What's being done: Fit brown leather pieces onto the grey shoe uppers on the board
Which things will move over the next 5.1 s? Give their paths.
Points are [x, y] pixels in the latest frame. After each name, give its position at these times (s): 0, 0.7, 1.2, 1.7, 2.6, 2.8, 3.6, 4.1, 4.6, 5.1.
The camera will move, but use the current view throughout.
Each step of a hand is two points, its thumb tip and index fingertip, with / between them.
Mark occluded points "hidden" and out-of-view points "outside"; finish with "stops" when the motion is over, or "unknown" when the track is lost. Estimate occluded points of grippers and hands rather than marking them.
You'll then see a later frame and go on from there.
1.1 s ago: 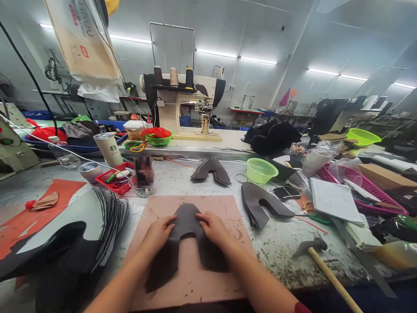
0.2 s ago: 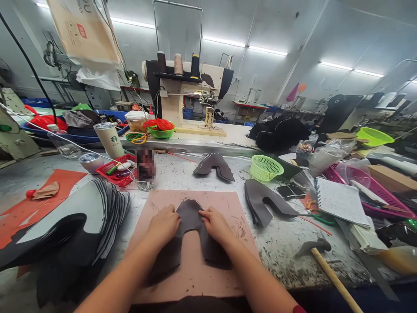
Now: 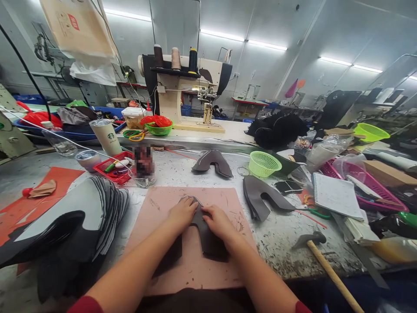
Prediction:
brown leather piece on a grey shoe upper: [197, 218] [206, 222] [205, 218] [199, 216] [170, 226] [170, 231] stops
left hand: [193, 209]/[198, 205] [203, 213]/[203, 204] [205, 245]/[202, 201] [195, 209]/[198, 205] [194, 244]/[198, 239] [202, 246]/[208, 243] [204, 272]/[198, 227] [207, 288]/[211, 240] [206, 277]/[207, 240] [185, 278]/[197, 263]
right hand: [207, 218]/[201, 212] [224, 249]/[220, 249] [221, 257]/[208, 246] [203, 211]/[191, 204] [216, 235]/[209, 236] [208, 250]/[203, 239] [223, 238]/[224, 224] [229, 242]/[230, 230] [202, 250]/[199, 229] [202, 268]/[203, 237]

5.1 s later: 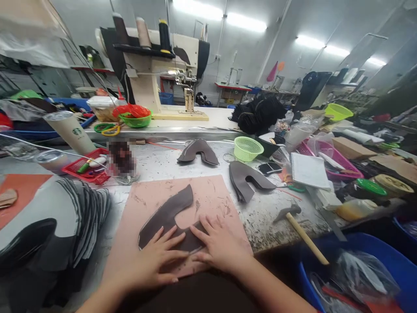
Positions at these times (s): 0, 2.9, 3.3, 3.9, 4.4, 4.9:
brown leather piece on a grey shoe upper: [158, 226] [198, 148] stops
brown leather piece: [246, 172] [240, 173] [239, 174] [220, 173] [175, 217] [170, 213]
grey and black shoe upper: [52, 212] [177, 210] [177, 210] [176, 211] hidden hidden
left hand: [175, 269]/[186, 253] [172, 243]/[172, 223] unknown
right hand: [191, 257]/[191, 228] [250, 170]/[247, 168] [251, 171]/[247, 171] [226, 184]/[222, 183] [193, 213]/[185, 206] [185, 210]/[176, 205]

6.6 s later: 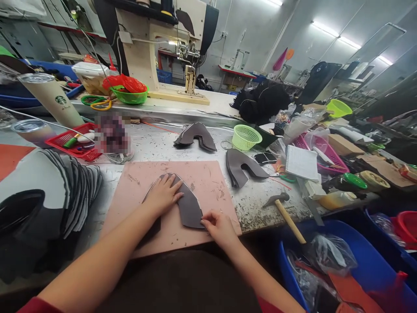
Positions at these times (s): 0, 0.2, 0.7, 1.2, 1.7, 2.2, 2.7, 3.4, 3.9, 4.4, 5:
brown leather piece: [186, 198] [187, 196] [182, 194] [163, 194] [152, 205] [159, 189] [164, 190] [188, 127] [194, 131] stops
brown leather piece: [242, 161] [242, 161] [242, 161] [242, 161] [242, 161] [242, 161] [242, 161] [242, 161] [242, 161] [233, 163] [233, 162]
grey and black shoe upper: [39, 185] [39, 185] [39, 185] [39, 185] [39, 185] [39, 185] [39, 185] [39, 185] [23, 185] outside [167, 196]
left hand: [181, 193]/[181, 181] [185, 199]/[182, 181] [178, 193]/[178, 182] [161, 209]/[167, 197] [123, 278]/[149, 252] [169, 217]/[164, 196] [171, 242]/[172, 206] unknown
right hand: [203, 220]/[201, 221] [203, 221]/[200, 223] [193, 221]/[187, 220] [168, 188]/[161, 179] [157, 198]/[156, 183] [168, 197]/[161, 188] [168, 221]/[172, 195] [202, 133]/[201, 129] [219, 147]/[219, 146] [238, 160]/[238, 160] [238, 159]/[242, 159]

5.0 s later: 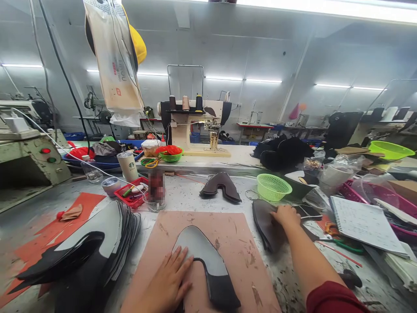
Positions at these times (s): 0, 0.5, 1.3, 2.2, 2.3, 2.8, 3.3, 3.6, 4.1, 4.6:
brown leather piece: [265, 215] [264, 215] [200, 237] [195, 246] [194, 247] [205, 252] [215, 255] [214, 251] [209, 247] [190, 244]
grey and black shoe upper: [197, 248] [200, 246] [210, 263] hidden hidden hidden hidden hidden hidden hidden
left hand: [189, 282]/[194, 258] [190, 279]/[195, 256] [190, 237]/[189, 216] [180, 248]/[187, 241] [180, 249]/[186, 242] [203, 240]/[207, 235] [209, 244]/[211, 232] [217, 277]/[211, 232] [202, 250]/[207, 235] [190, 295]/[197, 252]
right hand: [272, 210]/[278, 210] [274, 212]/[278, 212] [218, 234]/[207, 222] [206, 245]/[200, 236] [206, 246]/[200, 236] [212, 252]/[206, 243] [231, 290]/[230, 288] [233, 292]/[228, 286] [222, 281]/[210, 277] [195, 243]/[193, 230]

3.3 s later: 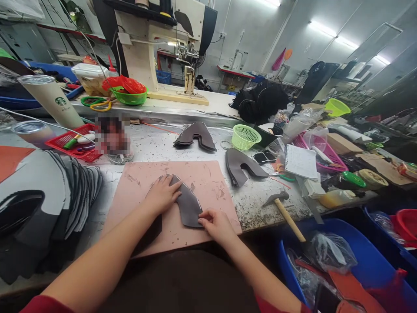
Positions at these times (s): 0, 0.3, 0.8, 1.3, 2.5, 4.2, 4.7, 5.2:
brown leather piece: [186, 198] [185, 196] [179, 193] [159, 193] [159, 192] [194, 130] stops
brown leather piece: [242, 161] [242, 161] [242, 161] [242, 161] [242, 161] [234, 159] [237, 162] [216, 174]
grey and black shoe upper: [42, 185] [42, 185] [42, 185] [42, 185] [42, 185] hidden hidden [97, 177]
left hand: [179, 191]/[181, 181] [187, 214]/[181, 181] [173, 197]/[177, 184] [162, 231]/[168, 199] [165, 220]/[165, 204] unknown
right hand: [199, 220]/[198, 219] [201, 221]/[197, 218] [192, 216]/[180, 216] [165, 192]/[162, 181] [167, 226]/[167, 202] [243, 159]/[241, 161] [247, 159]/[242, 160] [218, 177]/[210, 162]

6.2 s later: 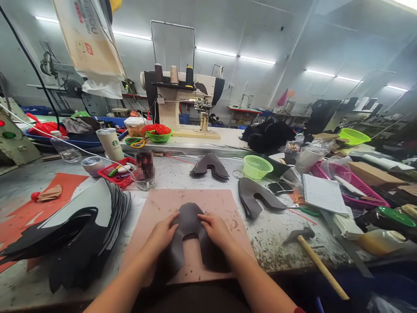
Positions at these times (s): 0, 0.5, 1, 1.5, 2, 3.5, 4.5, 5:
brown leather piece: [189, 221] [190, 222] [201, 226] [209, 230] [209, 228] [188, 215] [193, 204] [210, 163]
left hand: [176, 225]/[178, 213] [176, 226]/[180, 219] [196, 219]/[200, 214] [203, 220]/[204, 210] [206, 247]/[203, 209] [193, 242]/[190, 223] unknown
right hand: [203, 223]/[195, 217] [203, 223]/[196, 217] [207, 229]/[202, 222] [224, 255]/[221, 253] [225, 269]/[210, 258] [194, 225]/[188, 212] [210, 205]/[204, 202] [226, 168]/[224, 167]

